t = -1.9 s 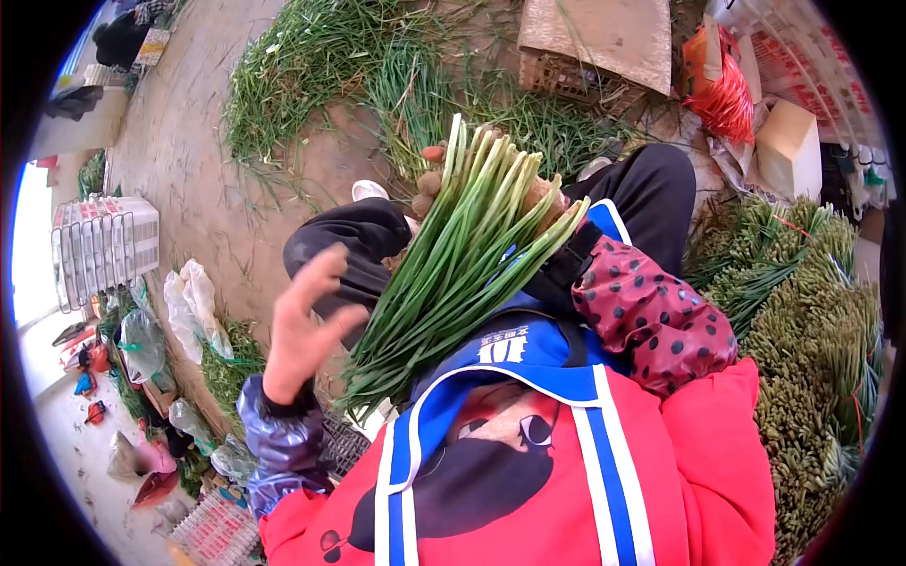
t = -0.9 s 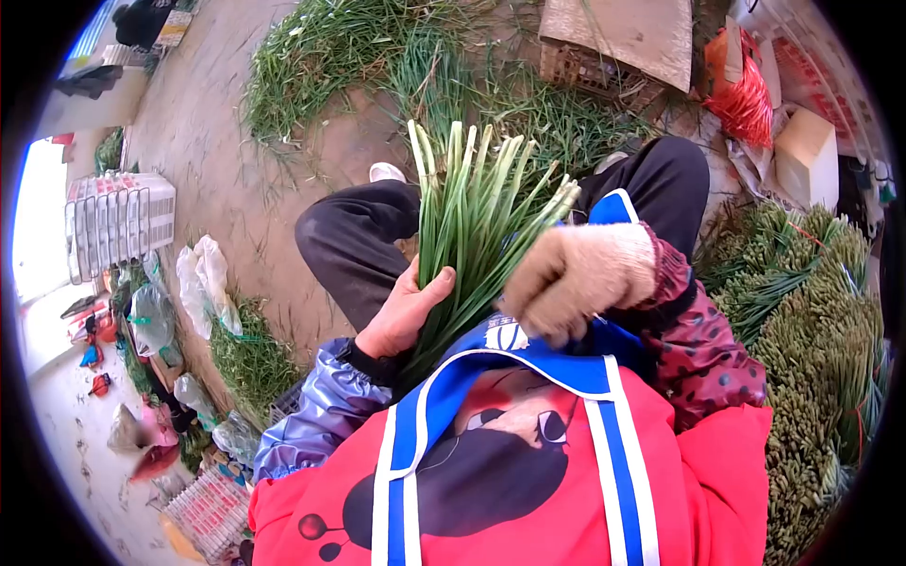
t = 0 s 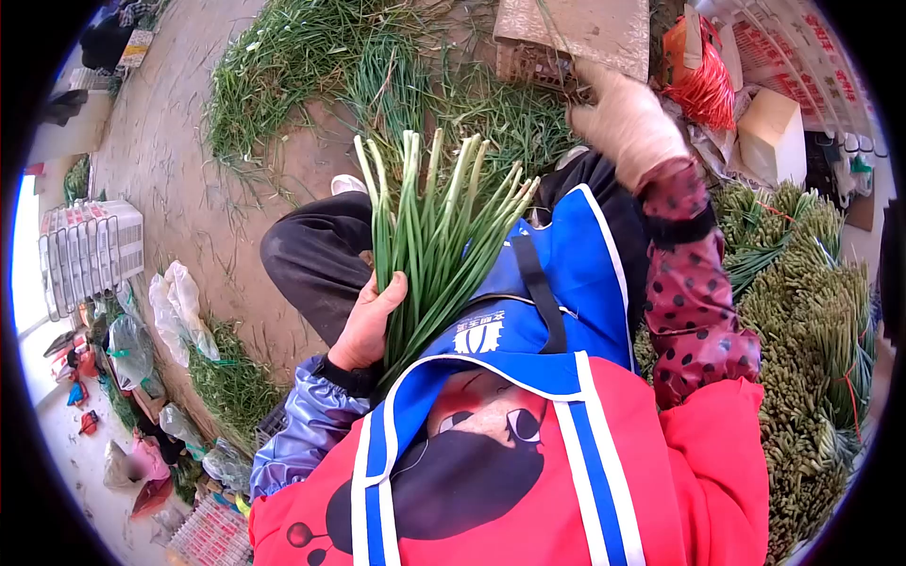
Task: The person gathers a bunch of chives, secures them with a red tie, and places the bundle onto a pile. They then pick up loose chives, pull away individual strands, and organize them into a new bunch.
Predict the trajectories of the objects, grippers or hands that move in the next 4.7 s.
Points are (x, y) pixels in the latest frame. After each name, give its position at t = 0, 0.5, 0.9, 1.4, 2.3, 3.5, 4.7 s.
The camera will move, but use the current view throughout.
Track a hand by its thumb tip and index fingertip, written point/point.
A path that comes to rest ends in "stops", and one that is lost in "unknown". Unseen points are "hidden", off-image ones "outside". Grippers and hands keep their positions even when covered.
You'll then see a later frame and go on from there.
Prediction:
trimmed chive bunch: (429, 262) (441, 259) (435, 262) (437, 269) (488, 75) (352, 83) (449, 148)
left hand: (400, 273)/(417, 254) (431, 307)/(428, 270) (393, 291)/(416, 275) (401, 290)/(423, 284) (326, 254)/(361, 230) (423, 210)/(427, 180) (360, 145)/(388, 103)
right hand: (561, 100)/(567, 72) (549, 138)/(544, 131) (536, 265)/(508, 211) (487, 240)/(457, 142) outside (474, 287)/(463, 274) (421, 206)/(411, 69)

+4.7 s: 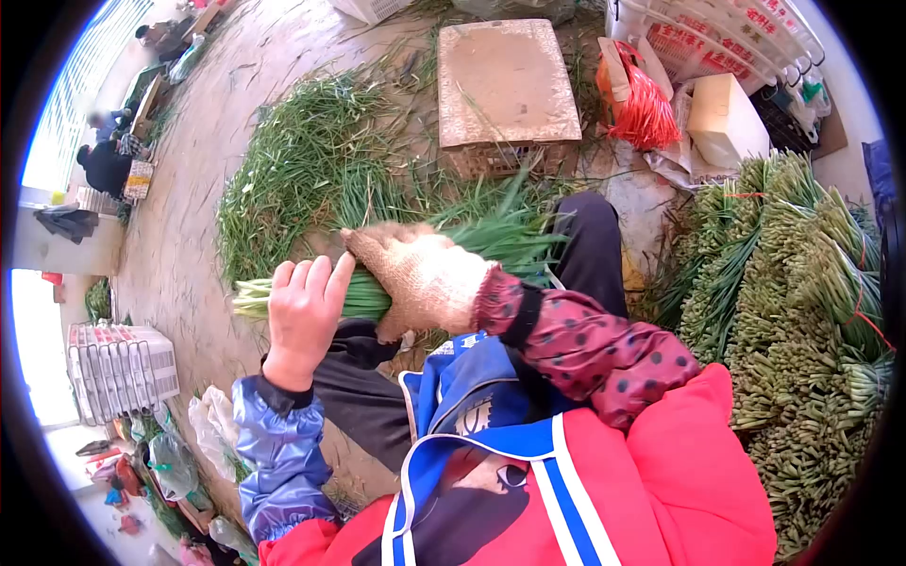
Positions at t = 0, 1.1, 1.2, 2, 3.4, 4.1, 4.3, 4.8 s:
trimmed chive bunch: (396, 276) (369, 235) (367, 242) (450, 274) (483, 255) (465, 268) (452, 277) (415, 252)
red plastic tie: hidden hidden hidden hidden (652, 182) (512, 115) (514, 125) (507, 116)
left hand: (337, 287)/(346, 254) (364, 217)/(356, 202) (364, 221)/(359, 208) (480, 264)/(482, 230) (503, 262)/(501, 251) (482, 273)/(481, 258) (466, 280)/(465, 263) (434, 243)/(426, 229)
right hand: (387, 322)/(352, 228) (379, 276)/(388, 231) (379, 293)/(387, 235) (468, 146)/(466, 144) (653, 184)/(652, 188) (524, 66)/(516, 63) (499, 40)/(497, 38) (451, 98)/(452, 84)

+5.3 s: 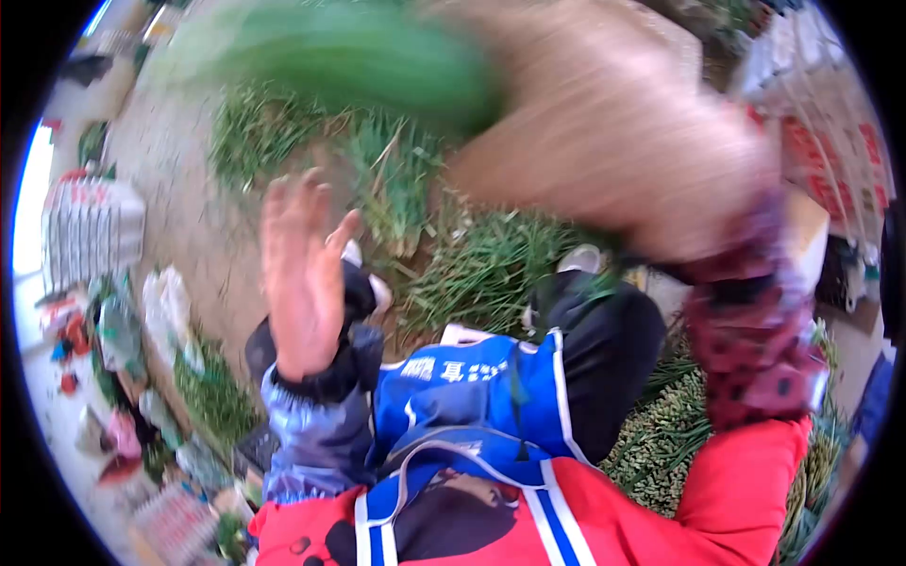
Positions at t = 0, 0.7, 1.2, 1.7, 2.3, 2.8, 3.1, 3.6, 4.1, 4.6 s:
trimmed chive bunch: (411, 71) (633, 95) (647, 106) stops
untrimmed leafy chive bunch: (396, 177) (396, 177) (396, 179) (416, 163) (405, 153) (386, 58) (378, 31) (265, 163) (297, 217) (344, 255)
left hand: (287, 224)/(283, 179) (400, 258)/(381, 258) (405, 257)/(395, 247) (397, 231)/(396, 220) (393, 225)/(383, 208) (377, 232)/(358, 219) (263, 230)/(247, 215) (327, 326)/(288, 267) (349, 394)/(320, 340) (361, 415)/(354, 358)
right hand: (467, 148)/(441, 64) (625, 107)/(633, 63) (404, 231)/(435, 209) (446, 226)/(436, 222) (426, 208)/(431, 199) (406, 143)/(414, 123) (402, 157)/(408, 134) (347, 390)/(369, 320) (260, 493)/(227, 448) unknown

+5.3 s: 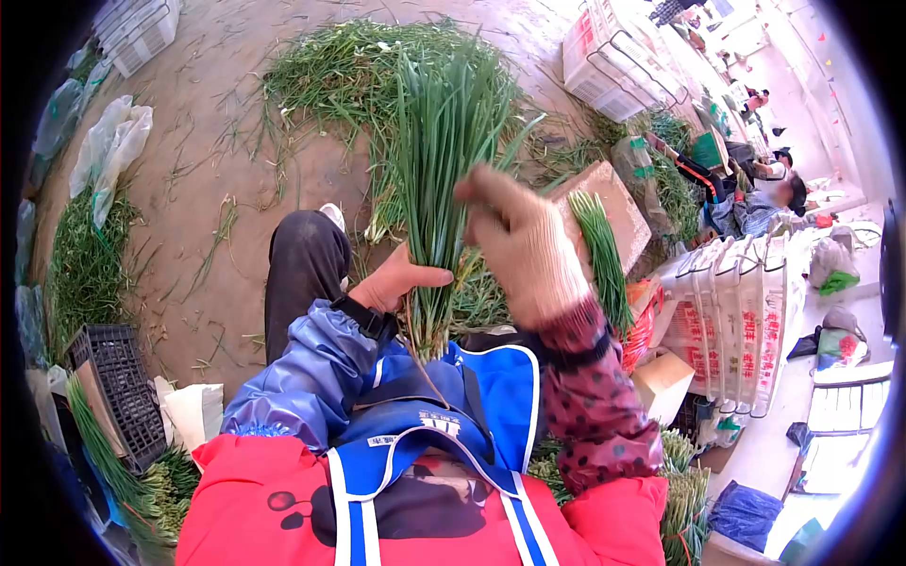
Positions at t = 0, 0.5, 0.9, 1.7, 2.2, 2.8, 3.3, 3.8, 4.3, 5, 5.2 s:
untrimmed leafy chive bunch: (436, 198) (436, 202) (438, 210) (407, 222) (387, 207) (490, 187) (420, 250) (413, 240) (431, 285) (440, 260) (456, 246)
left hand: (447, 281)/(457, 239) (440, 299)/(461, 255) (434, 306)/(458, 267) (409, 268)/(436, 254) (407, 250)/(415, 236) (464, 293)/(473, 256) (436, 265)/(441, 251) (426, 285)/(412, 262) (452, 303)/(446, 294) (439, 312)/(449, 301) (447, 324)/(457, 315)
right hand: (484, 215)/(475, 193) (473, 180)/(471, 161) (468, 183)/(469, 172) (448, 226)/(435, 227) (524, 392)/(530, 381) (470, 234)/(469, 203) (444, 257)/(452, 227) (439, 244)/(440, 220) (439, 280)/(439, 255) (666, 432)/(664, 417) (529, 427)/(519, 379)

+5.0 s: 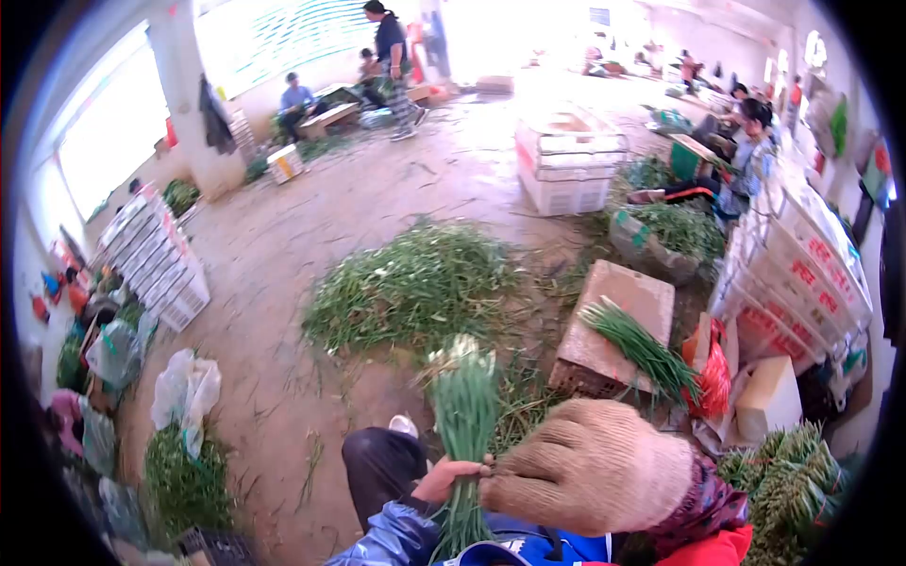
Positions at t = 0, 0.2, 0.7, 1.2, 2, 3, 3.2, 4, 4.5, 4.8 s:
untrimmed leafy chive bunch: (464, 432) (458, 420) (470, 453) (480, 483) (443, 485) (406, 456) (424, 454) (427, 466) (427, 465) (438, 462)
left hand: (477, 468)/(486, 457) (472, 474)/(483, 465) (455, 526)/(462, 501) (457, 547)/(465, 532) (423, 528)/(421, 488) (401, 515)/(404, 513) (409, 523)/(414, 519) (410, 530)/(425, 512) (412, 522)/(413, 507) (416, 518)/(415, 501)
right hand: (531, 500)/(495, 490) (501, 521)/(494, 493) (501, 436)/(495, 414) (546, 389)/(545, 385) (472, 458)/(471, 443) (503, 424)/(505, 417) (471, 418)/(477, 403) (532, 415)/(539, 399) (536, 397)/(530, 397) (479, 454)/(488, 452)

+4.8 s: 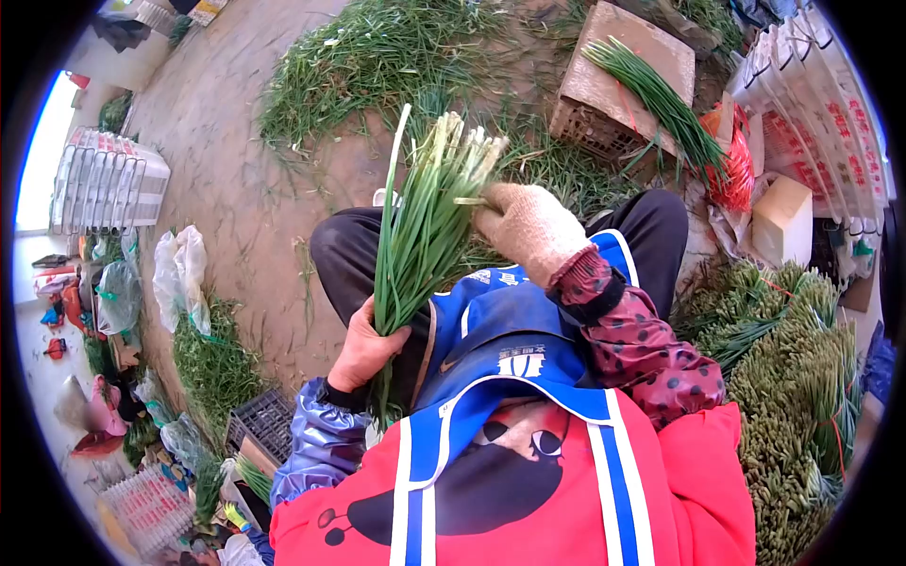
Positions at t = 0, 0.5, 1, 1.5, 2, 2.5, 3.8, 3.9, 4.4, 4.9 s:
untrimmed leafy chive bunch: (422, 241) (420, 237) (415, 244) (417, 252) (435, 272) (433, 298) (453, 318) (451, 317) (442, 305) (446, 277)
left hand: (409, 327)/(404, 303) (404, 322)/(398, 293) (390, 333)/(386, 289) (385, 337)/(388, 293) (394, 341)/(403, 308) (387, 350)/(409, 319) (392, 360)/(419, 341) (391, 360)/(419, 342) (396, 354)/(398, 315) (388, 346)/(394, 309)
right hand: (476, 220)/(488, 216) (501, 177)/(483, 155) (599, 99)/(616, 80) (474, 176)/(478, 165) (509, 186)/(494, 169) (477, 267)/(471, 242) (532, 268)/(538, 250) (515, 272)/(519, 256) (485, 246)/(493, 234) (452, 127)/(466, 150)

